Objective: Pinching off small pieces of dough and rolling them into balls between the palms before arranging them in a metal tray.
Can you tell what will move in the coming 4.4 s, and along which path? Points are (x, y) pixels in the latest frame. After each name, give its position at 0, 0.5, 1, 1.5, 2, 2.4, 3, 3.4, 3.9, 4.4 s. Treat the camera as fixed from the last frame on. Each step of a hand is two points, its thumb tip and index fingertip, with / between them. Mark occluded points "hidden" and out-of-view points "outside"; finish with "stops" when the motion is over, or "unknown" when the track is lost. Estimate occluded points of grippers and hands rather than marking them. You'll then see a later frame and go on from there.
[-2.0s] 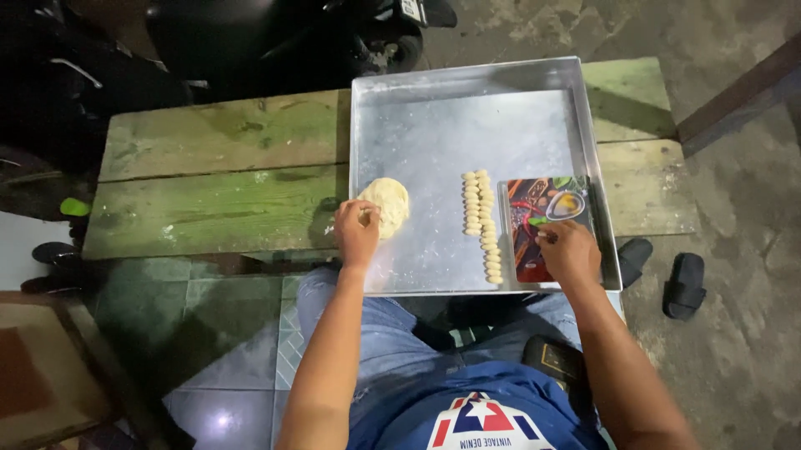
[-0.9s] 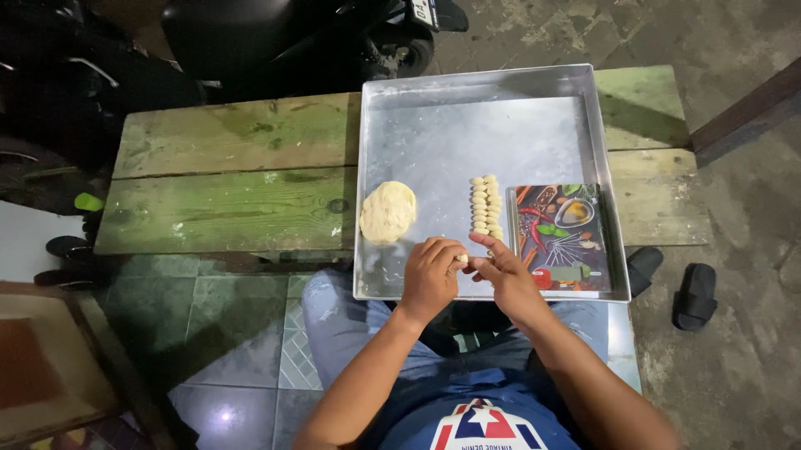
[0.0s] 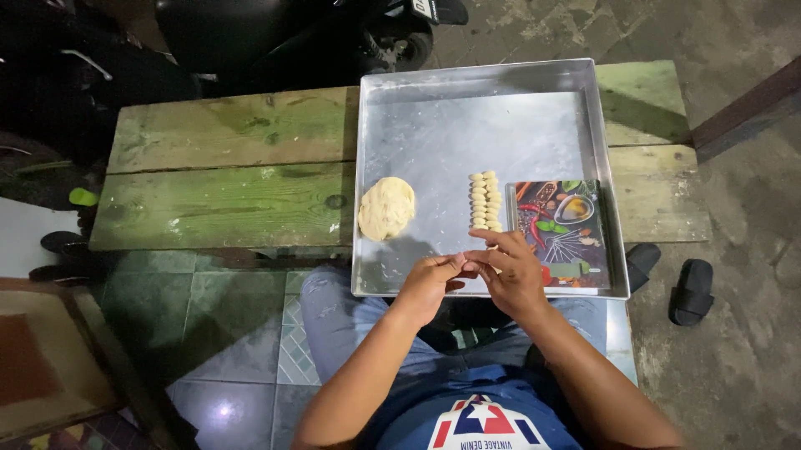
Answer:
small dough piece: (473, 260) (497, 263) (493, 265) (490, 266) (486, 268) (480, 266) (471, 263) (466, 261) hidden hidden
left hand: (467, 251)/(475, 262) (474, 254)/(477, 270) (466, 247)/(473, 258) (464, 246)/(473, 258) (462, 251)/(475, 265) (463, 250)/(475, 258) (461, 247)/(477, 242) (452, 237)/(476, 235) (437, 230)/(466, 221) (392, 220)/(462, 210)
right hand: (465, 262)/(466, 255) (465, 269)/(464, 258) (464, 267)/(461, 229) (457, 267)/(457, 254) (460, 270)/(468, 259) (461, 266)/(461, 254) (469, 257)/(463, 254) (465, 267)/(469, 267) (447, 280)/(445, 270) (412, 331)/(409, 246)

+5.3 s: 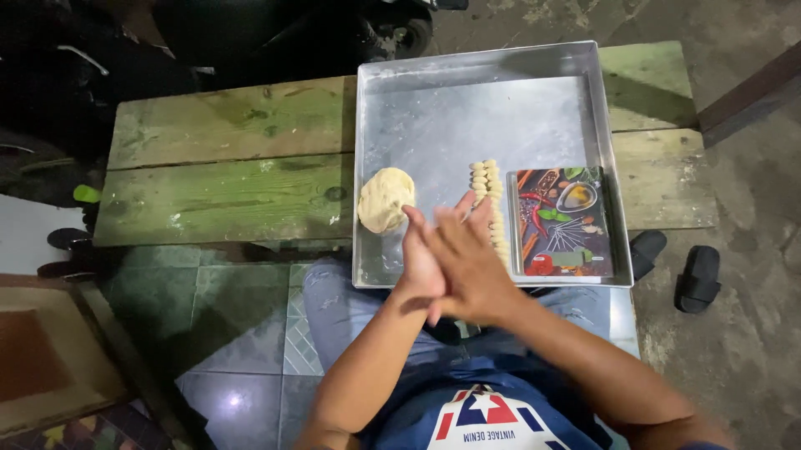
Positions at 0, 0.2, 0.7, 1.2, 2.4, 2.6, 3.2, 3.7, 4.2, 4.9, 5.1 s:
left hand: (415, 206)/(487, 203) (439, 209)/(512, 214) (452, 199)/(508, 196) (424, 205)/(501, 199) (413, 191)/(489, 189) (430, 200)/(504, 198) (418, 198)/(493, 181) (409, 192)/(480, 176) (406, 196)/(484, 181) (434, 208)/(504, 203) (421, 208)/(491, 194)
right hand: (424, 322)/(421, 226) (435, 274)/(453, 178) (435, 274)/(447, 179) (433, 288)/(439, 186) (444, 284)/(448, 199) (430, 304)/(425, 198) (418, 338)/(411, 233) (434, 335)/(428, 231) (435, 324)/(433, 226) (446, 292)/(457, 183) (429, 338)/(427, 228)

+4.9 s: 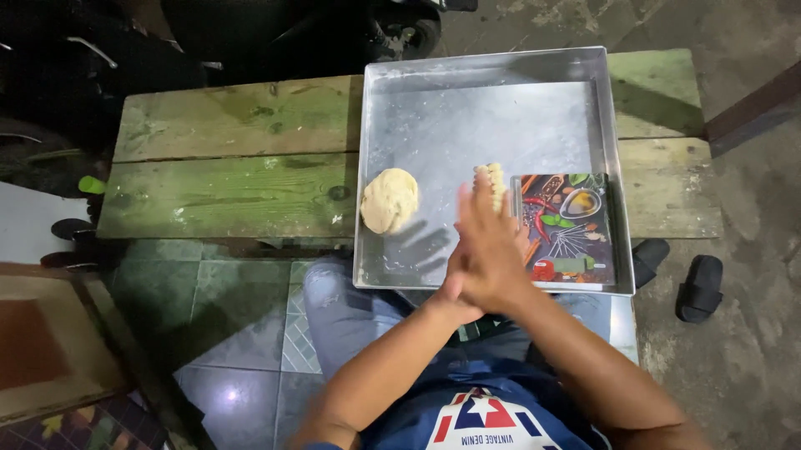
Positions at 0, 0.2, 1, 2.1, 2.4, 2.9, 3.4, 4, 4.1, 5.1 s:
left hand: (437, 212)/(507, 209) (424, 212)/(495, 200) (436, 301)/(455, 193) (431, 201)/(480, 186) (439, 206)/(498, 194) (442, 210)/(504, 194) (446, 205)/(509, 196) (415, 198)/(480, 176) (421, 201)/(489, 183) (472, 257)/(489, 197)
right hand: (447, 298)/(461, 188) (428, 344)/(429, 233) (455, 293)/(474, 182) (436, 349)/(436, 232) (461, 292)/(467, 182) (446, 320)/(453, 200) (439, 335)/(447, 213) (440, 340)/(448, 214) (461, 299)/(472, 198) (464, 247)/(525, 158)

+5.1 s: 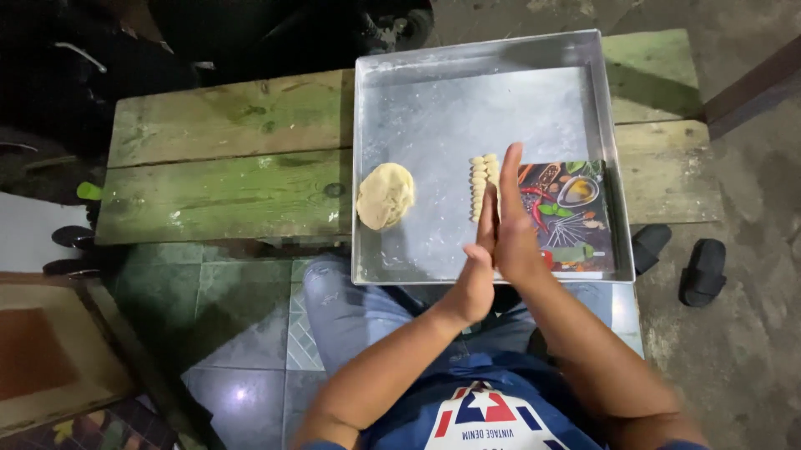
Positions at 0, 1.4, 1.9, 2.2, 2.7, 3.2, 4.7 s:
small dough piece: hidden (453, 237) (470, 229) (478, 226) stops
left hand: (468, 253)/(484, 192) (435, 196)/(458, 178) (423, 235)/(441, 225) (409, 234)/(422, 221) (400, 224)/(385, 181) (384, 228)/(374, 190) (395, 220)/(379, 189)
right hand: (461, 243)/(519, 152) (450, 254)/(452, 229) (480, 257)/(475, 250) (478, 230)/(477, 229) (457, 229)/(453, 217) (392, 216)/(384, 213) (516, 211)/(509, 204)

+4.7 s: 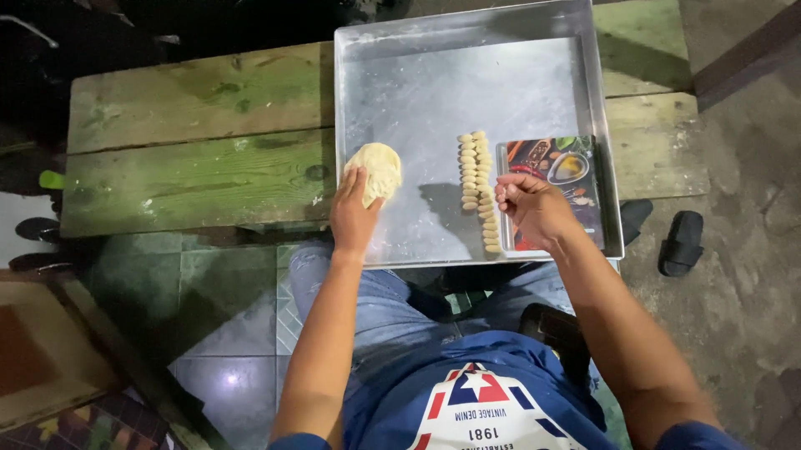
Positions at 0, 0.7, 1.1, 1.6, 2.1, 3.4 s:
small dough piece: hidden (562, 178) (562, 178) (556, 178) (462, 231) (454, 238)
left hand: (380, 201)/(362, 169) (381, 200)/(361, 170) (382, 202)/(362, 170) (386, 204)/(360, 166) (470, 238)/(467, 223) (461, 226)/(470, 238)
right hand: (505, 187)/(498, 180) (598, 158)/(596, 151) (566, 180)/(566, 170) (560, 180)/(559, 173) (463, 234)/(462, 222) (451, 239)/(456, 217)

